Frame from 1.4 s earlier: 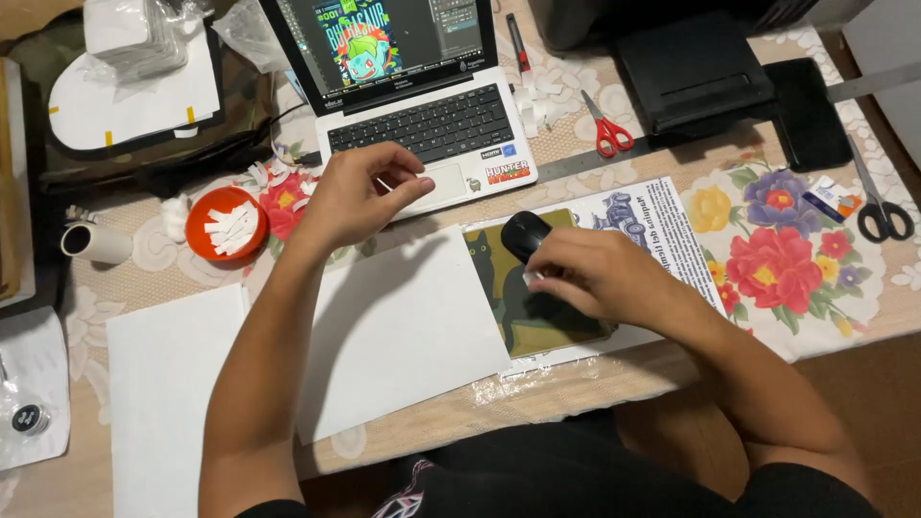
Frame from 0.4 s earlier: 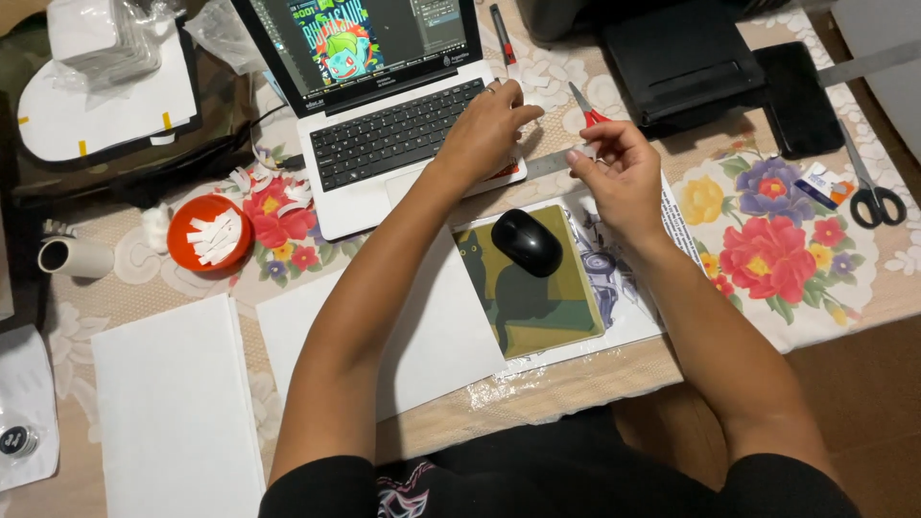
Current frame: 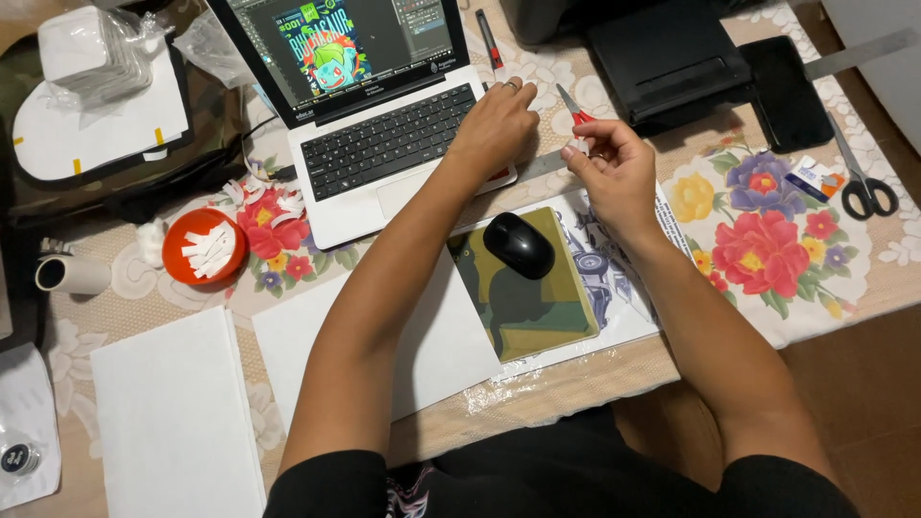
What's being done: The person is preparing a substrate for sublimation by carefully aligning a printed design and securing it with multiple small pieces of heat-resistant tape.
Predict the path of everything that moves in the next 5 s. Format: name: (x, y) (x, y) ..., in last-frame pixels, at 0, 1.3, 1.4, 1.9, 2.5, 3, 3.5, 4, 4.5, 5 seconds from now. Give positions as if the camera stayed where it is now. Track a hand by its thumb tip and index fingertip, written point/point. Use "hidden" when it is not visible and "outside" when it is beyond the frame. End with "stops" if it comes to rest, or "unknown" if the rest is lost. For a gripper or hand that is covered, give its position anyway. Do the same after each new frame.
small white tape strip: (578, 147) (426, 163) (424, 165) (420, 173) (432, 175) (420, 177) (425, 175) (414, 183) (445, 185) hidden
small white tape strip: hidden (435, 193) (438, 193) (439, 198) (441, 201) (440, 205) (440, 202) (449, 202) (441, 213) (455, 213)
left hand: (532, 126)/(518, 129) (397, 205)/(366, 175) (406, 211)/(376, 184) (408, 221)/(379, 202) (413, 227)/(388, 210) (409, 228)/(384, 209) (412, 229)/(388, 213) (422, 240)/(390, 217) (430, 246)/(399, 217) (440, 252)/(395, 221)
right hand: (564, 149)/(575, 132) (422, 197)/(455, 168) (424, 199)/(458, 170) (428, 207)/(465, 181) (429, 208)/(471, 184) (433, 215)/(472, 181) (430, 213)/(480, 183) (427, 216)/(487, 172) (432, 226)/(463, 152) (434, 219)/(480, 166)

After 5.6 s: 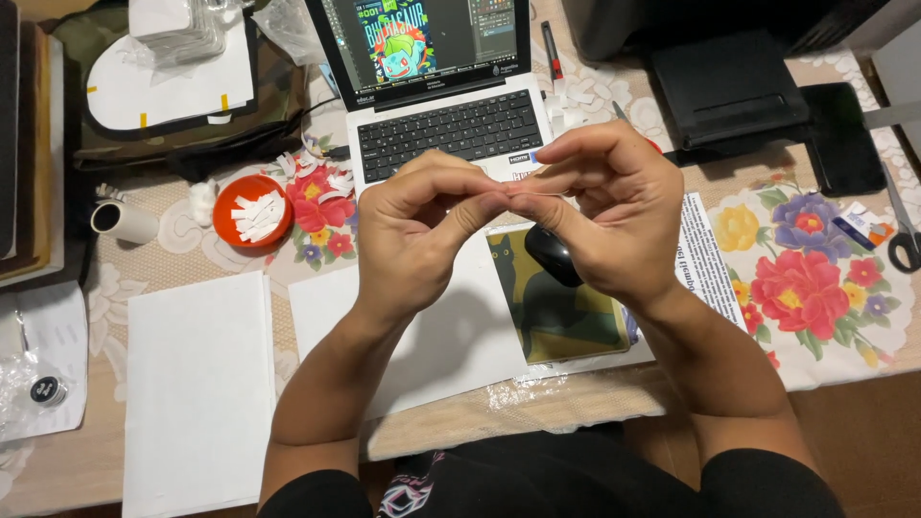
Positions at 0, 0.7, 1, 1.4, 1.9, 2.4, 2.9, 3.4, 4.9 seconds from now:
small white tape strip: (512, 191) (500, 182) (504, 180) (504, 189) (522, 193) (540, 196) (525, 200) hidden (544, 200)
left hand: (502, 197)/(499, 194) (471, 175)/(475, 192) (458, 174)/(466, 192) (488, 189)/(485, 208) (485, 195)/(491, 210) (528, 216)/(523, 234) (522, 215)/(517, 222) (556, 236)/(552, 226) (529, 231)/(522, 231)
right hand: (513, 198)/(544, 161) (524, 178)/(561, 139) (542, 161)/(558, 127) (502, 199)/(546, 147) (549, 169)/(572, 155) (562, 165)/(612, 141) (537, 183)/(529, 195) (607, 153)/(562, 219) (616, 181)/(527, 194)

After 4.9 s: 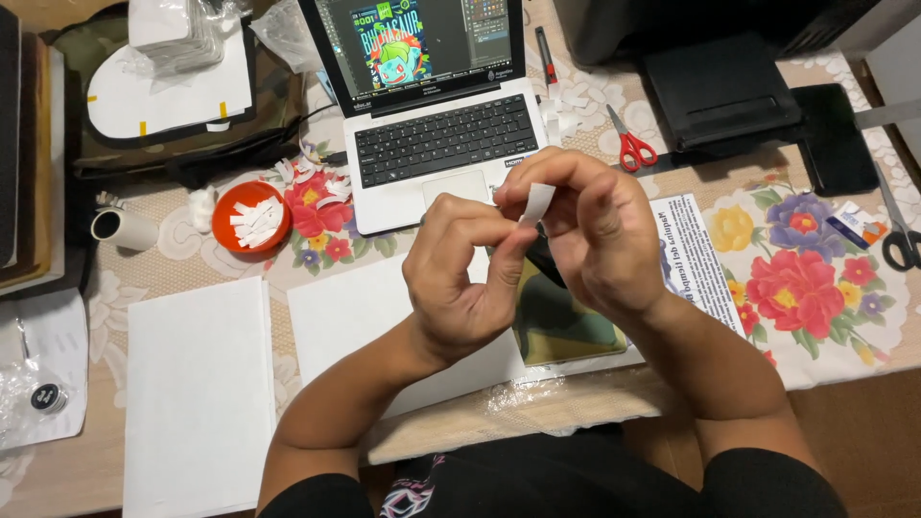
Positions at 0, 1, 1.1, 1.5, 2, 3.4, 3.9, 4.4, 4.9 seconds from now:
small white tape strip: (537, 203) (567, 213) (555, 197) (548, 217) (526, 227) (571, 240) (566, 233) (560, 225) (544, 220)
left hand: (523, 234)/(515, 234) (545, 250)/(548, 237) (540, 239)/(535, 235) (528, 235)/(533, 224) (541, 242)/(532, 246) (556, 266)/(548, 262) (546, 253)/(550, 243) (545, 252)/(541, 255) (528, 241)/(532, 235)
right hand: (606, 184)/(521, 197) (600, 180)/(547, 224) (559, 194)/(538, 214) (560, 180)/(558, 211) (535, 194)/(541, 226) (678, 149)/(558, 237) (563, 203)/(557, 230) (643, 204)/(540, 190) (560, 188)/(558, 209)

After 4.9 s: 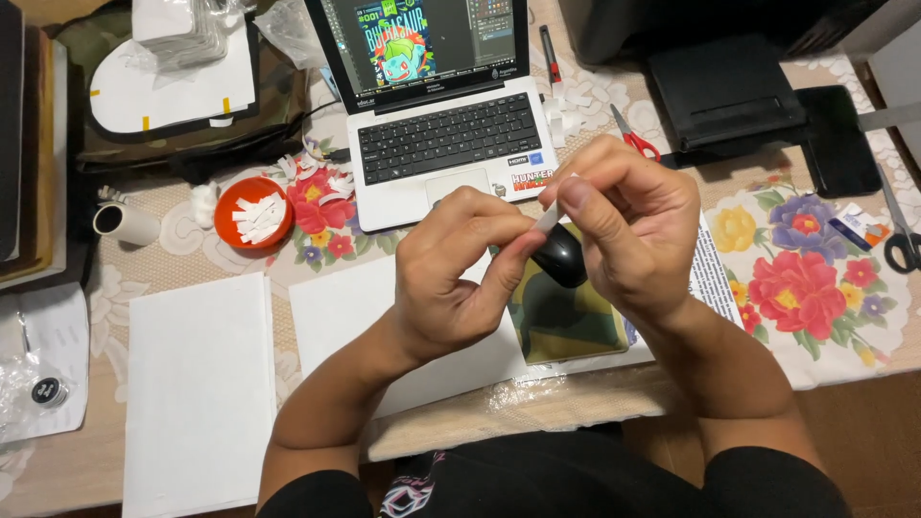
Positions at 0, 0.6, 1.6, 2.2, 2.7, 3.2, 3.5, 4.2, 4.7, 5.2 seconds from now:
white paper sheet with taped edges: (366, 311) (366, 311) (366, 311) (388, 332) (398, 331) (364, 311) (337, 329) (360, 332) (351, 330) (351, 326)
left hand: (533, 237)/(538, 231) (556, 250)/(542, 223) (209, 212)/(226, 212) (391, 316)/(376, 255) (400, 318)/(379, 261) (364, 247)/(371, 232) (355, 208)/(376, 197) (411, 215)/(426, 216) (406, 218)/(420, 212) (403, 218)/(428, 202)
right hand: (566, 184)/(563, 205) (582, 173)/(591, 207) (582, 170)/(580, 178) (532, 259)/(530, 240) (508, 277)/(480, 249) (503, 243)/(477, 222) (495, 255)/(474, 235) (487, 299)/(459, 322) (488, 301)/(460, 312) (487, 293)/(478, 311)

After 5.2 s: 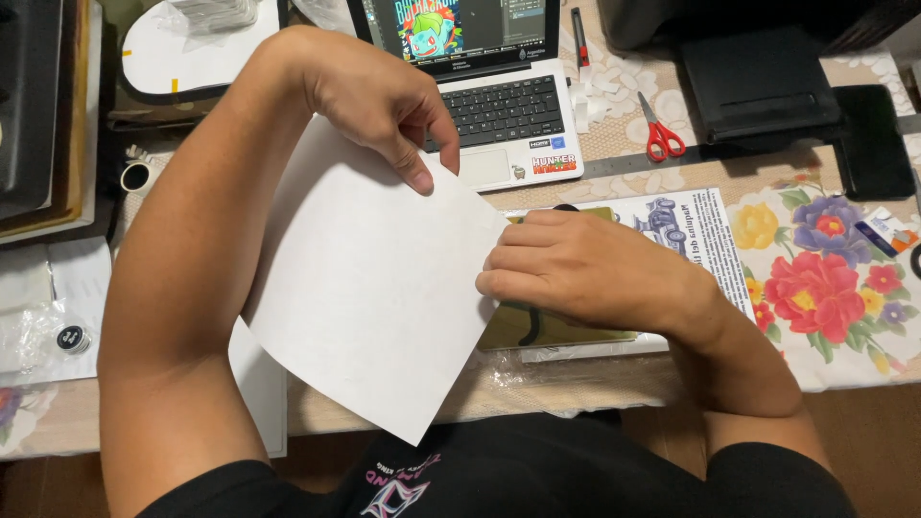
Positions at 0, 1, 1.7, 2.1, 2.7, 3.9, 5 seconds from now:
white paper sheet with taped edges: (374, 281) (392, 265) (463, 285) (425, 265) (444, 297) stops
small white tape strip: hidden (526, 241) (553, 242) (571, 242) (540, 182) (524, 184) (520, 183)
left hand: (425, 189)/(450, 176) (375, 164)/(406, 142) (427, 178)/(439, 155) (381, 161)/(386, 145) (449, 223)/(446, 191) (322, 153)/(345, 139) (372, 121)/(378, 127)
right hand: (505, 267)/(495, 284) (529, 246)/(589, 278) (553, 285)/(599, 305) (592, 262)/(675, 266) (547, 176)/(581, 131) (527, 180)/(539, 163) (511, 183)/(521, 172)

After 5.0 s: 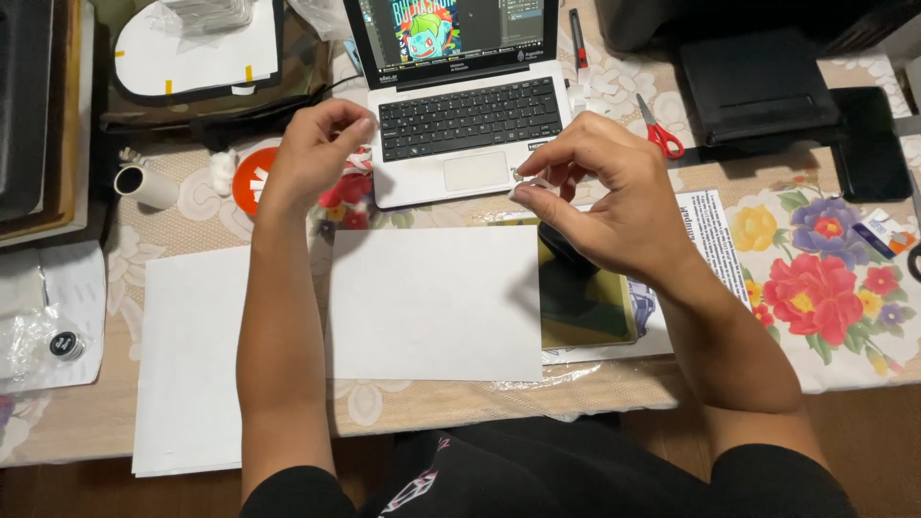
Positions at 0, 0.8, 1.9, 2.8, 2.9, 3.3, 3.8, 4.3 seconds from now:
small white tape strip: (521, 187) (506, 212) (556, 179) (539, 172) (543, 171) (539, 180) stops
left hand: (370, 123)/(376, 129) (508, 205)/(516, 207) (515, 175)/(526, 177) (526, 173)/(531, 171) (524, 175)/(529, 175) (529, 185)/(537, 181) (529, 190)/(537, 188) (531, 193)/(536, 193)
right hand: (512, 187)/(523, 176) (505, 220)/(514, 202) (549, 206)/(549, 156) (539, 188)/(547, 163) (541, 195)/(555, 150) (542, 191)/(557, 175) stops

